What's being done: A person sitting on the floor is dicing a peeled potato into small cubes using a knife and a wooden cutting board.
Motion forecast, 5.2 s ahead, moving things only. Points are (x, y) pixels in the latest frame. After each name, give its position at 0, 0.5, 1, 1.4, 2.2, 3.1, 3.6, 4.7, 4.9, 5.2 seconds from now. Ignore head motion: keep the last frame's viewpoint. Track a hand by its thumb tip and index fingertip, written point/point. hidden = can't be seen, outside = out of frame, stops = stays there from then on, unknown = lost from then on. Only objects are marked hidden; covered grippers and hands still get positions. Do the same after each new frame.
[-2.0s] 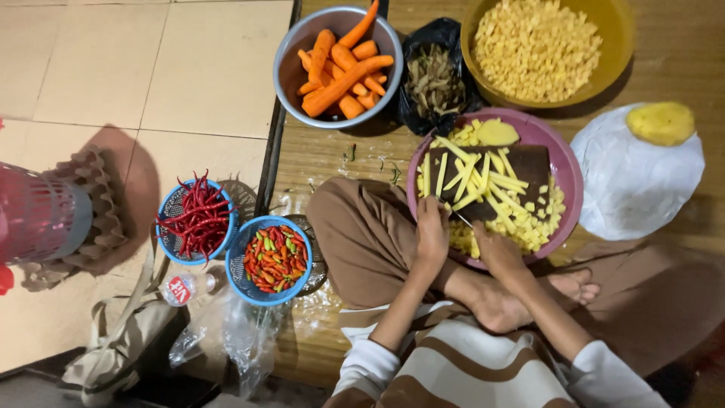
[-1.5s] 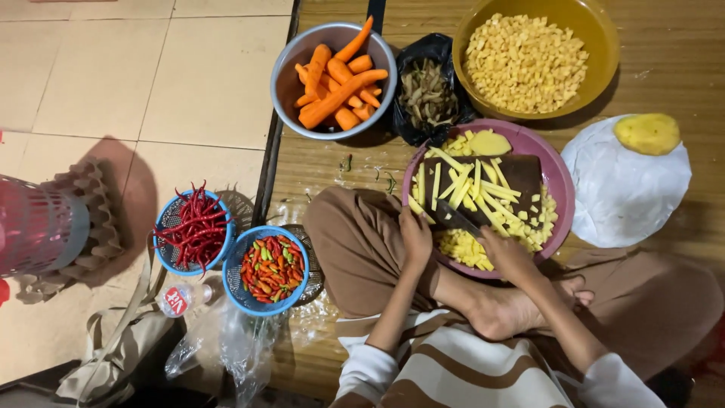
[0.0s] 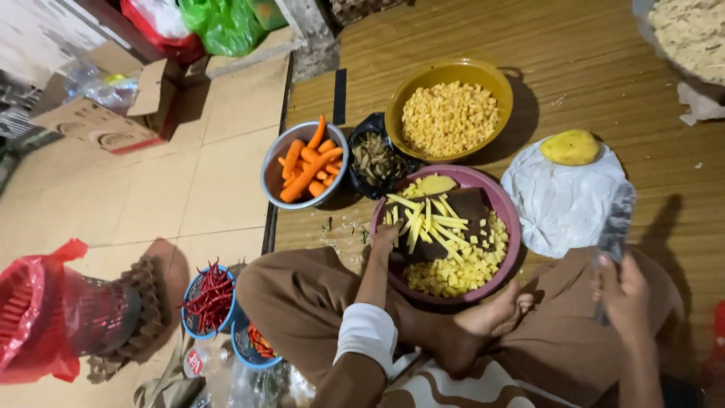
kitchen knife: (615, 230) (634, 252) (612, 269) (534, 272) (407, 248) (405, 246) (401, 245) (394, 246) (400, 249) (401, 248)
left hand: (400, 219)/(384, 200) (393, 215)/(370, 218) (415, 227)/(397, 221) (373, 243)/(367, 236) (389, 237)/(384, 229) (379, 255)/(377, 245) (382, 261)/(381, 254) stops
right hand: (601, 264)/(599, 260) (624, 286)/(617, 288) (599, 304)/(594, 303) (528, 301)/(526, 302) (414, 272)/(416, 268) (417, 271)/(412, 249) (420, 277)/(409, 251) (419, 277)/(400, 252) (428, 285)/(405, 257) (430, 279)/(405, 256)

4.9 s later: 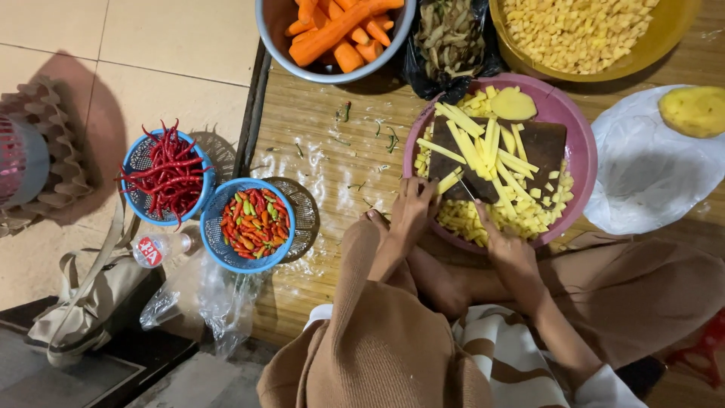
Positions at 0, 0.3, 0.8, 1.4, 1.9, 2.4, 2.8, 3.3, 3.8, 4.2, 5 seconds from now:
kitchen knife: (468, 190) (464, 186) (460, 189) (450, 187) (459, 195) (453, 200) (449, 198) (446, 197) (453, 201) (447, 200) (518, 212)
left hand: (440, 192)/(436, 181) (438, 192)/(433, 181) (438, 193)/(430, 184) (436, 191)/(430, 181) (439, 192)/(430, 182) (438, 196)/(429, 187) (440, 192)/(426, 187) (438, 195)/(424, 183) (437, 196)/(429, 189) (436, 193)/(429, 184) (494, 232)/(495, 198)
right hand: (495, 241)/(476, 203) (491, 230)/(471, 199) (485, 235)/(467, 204) (477, 233)/(456, 197) (484, 237)/(460, 207) (479, 244)/(455, 212) (480, 240)/(453, 209) (476, 237)/(450, 212) (483, 244)/(452, 212) (473, 242)/(451, 217) (524, 250)/(524, 217)

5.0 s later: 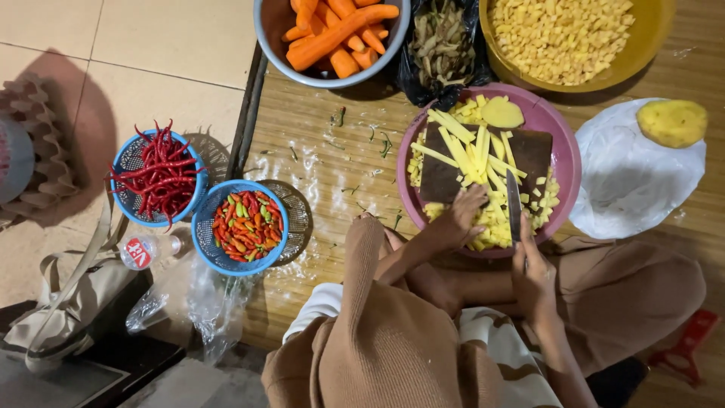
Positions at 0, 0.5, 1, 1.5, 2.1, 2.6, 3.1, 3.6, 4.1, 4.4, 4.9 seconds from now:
kitchen knife: (513, 207) (476, 206) (462, 192) (456, 187) (440, 191) (435, 194) (436, 194) (455, 198) (532, 208) (540, 205) (528, 205)
thin potato stick: (434, 155) (445, 158) (441, 181) (435, 181) (432, 181) (433, 180) (436, 179) (447, 174) hidden hidden hidden
left hand: (487, 229)/(489, 196) (421, 163)/(428, 155) (422, 193)/(421, 188) (413, 194)/(418, 185) (418, 190)/(418, 189) (421, 189)/(419, 186) (421, 189)/(418, 186) (432, 189)/(431, 181) (481, 208)/(477, 183) (482, 210)/(483, 192) (477, 159)/(465, 141)
right hand: (518, 244)/(520, 212) (484, 248)/(479, 211) (479, 235)/(464, 209) (475, 239)/(462, 204) (464, 240)/(448, 204) (455, 234)/(447, 214) (449, 236)/(444, 213) (474, 243)/(464, 211) (531, 248)/(538, 214) (535, 247)/(546, 216) (527, 242)/(536, 211)

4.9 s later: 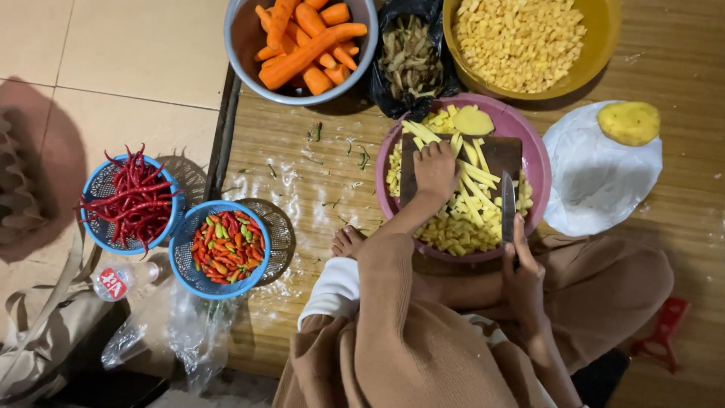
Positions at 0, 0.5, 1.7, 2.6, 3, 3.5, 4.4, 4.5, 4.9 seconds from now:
kitchen knife: (507, 209) (468, 213) (424, 200) (431, 204) (426, 213) (426, 206) (497, 216) (497, 214) (484, 213)
thick potato stick: (451, 152) (418, 189) (416, 197) (417, 192) (415, 197) (413, 195) hidden hidden hidden
left hand: (457, 166)/(444, 149) (413, 197)/(407, 189) (409, 207)/(400, 200) (413, 198)/(407, 189) (410, 204)/(405, 198) (416, 200)/(409, 193) (440, 184)/(439, 182) (433, 168)/(437, 161) (417, 165)/(422, 155)
right hand: (509, 244)/(515, 214) (474, 247)/(471, 208) (446, 248)/(432, 217) (450, 254)/(439, 217) (445, 258)/(434, 232) (442, 256)/(435, 230) (499, 253)/(501, 218) (500, 254)/(504, 223) (486, 247)/(488, 215)

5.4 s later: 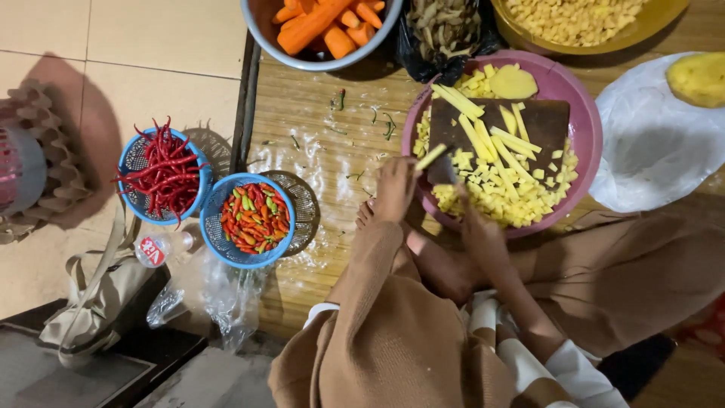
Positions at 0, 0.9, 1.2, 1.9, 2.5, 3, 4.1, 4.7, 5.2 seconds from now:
kitchen knife: (447, 172) (458, 178) (451, 177) (439, 181) (445, 180) (442, 184) (498, 189) (433, 190) (433, 188)
potato stick: (431, 158) (439, 169) (434, 167) (433, 167) (434, 170) (432, 175) hidden hidden hidden
long potato stick: hidden hidden hidden hidden hidden hidden (464, 141) (428, 152) (412, 163)
left hand: (419, 173)/(415, 162) (422, 179)/(420, 173) (421, 178)/(417, 172) (419, 180)/(415, 174) (427, 179)/(424, 169) (430, 182)/(424, 169) (455, 129)/(460, 124) (404, 170)/(405, 158) (397, 177)/(390, 173)
right hand: (459, 216)/(456, 182) (470, 227)/(454, 190) (466, 229)/(453, 196) (461, 231)/(450, 206) (469, 234)/(456, 197) (461, 233)/(455, 210) (505, 226)/(503, 194) (455, 227)/(450, 204) (465, 221)/(454, 200)

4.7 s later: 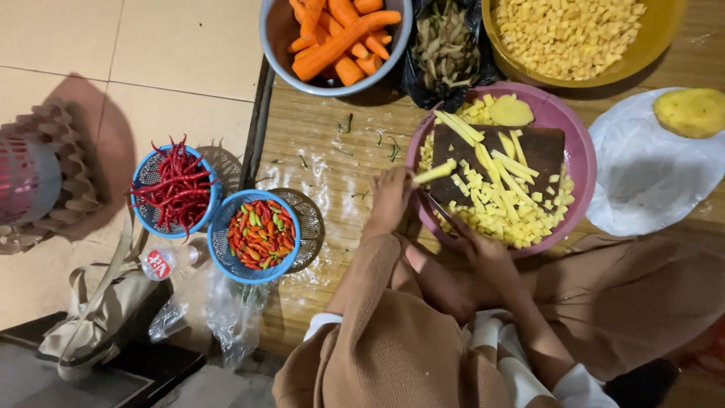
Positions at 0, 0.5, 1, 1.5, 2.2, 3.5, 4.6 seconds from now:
kitchen knife: (438, 209) (439, 207) (467, 184) (464, 184) (465, 187) (448, 203) (451, 205)
long potato stick: (434, 172) (418, 182) (440, 190) stops
left hand: (411, 189)/(412, 177) (404, 195)/(397, 191) (426, 200)/(418, 194) (424, 200)/(425, 188) (437, 196)/(434, 189) (427, 203)/(422, 194) (434, 201)/(426, 193)
right hand: (460, 245)/(455, 223) (469, 240)/(459, 219) (484, 220)/(478, 192) (481, 230)/(470, 195) (482, 232)/(472, 201) (463, 245)/(451, 218) (470, 253)/(459, 220)

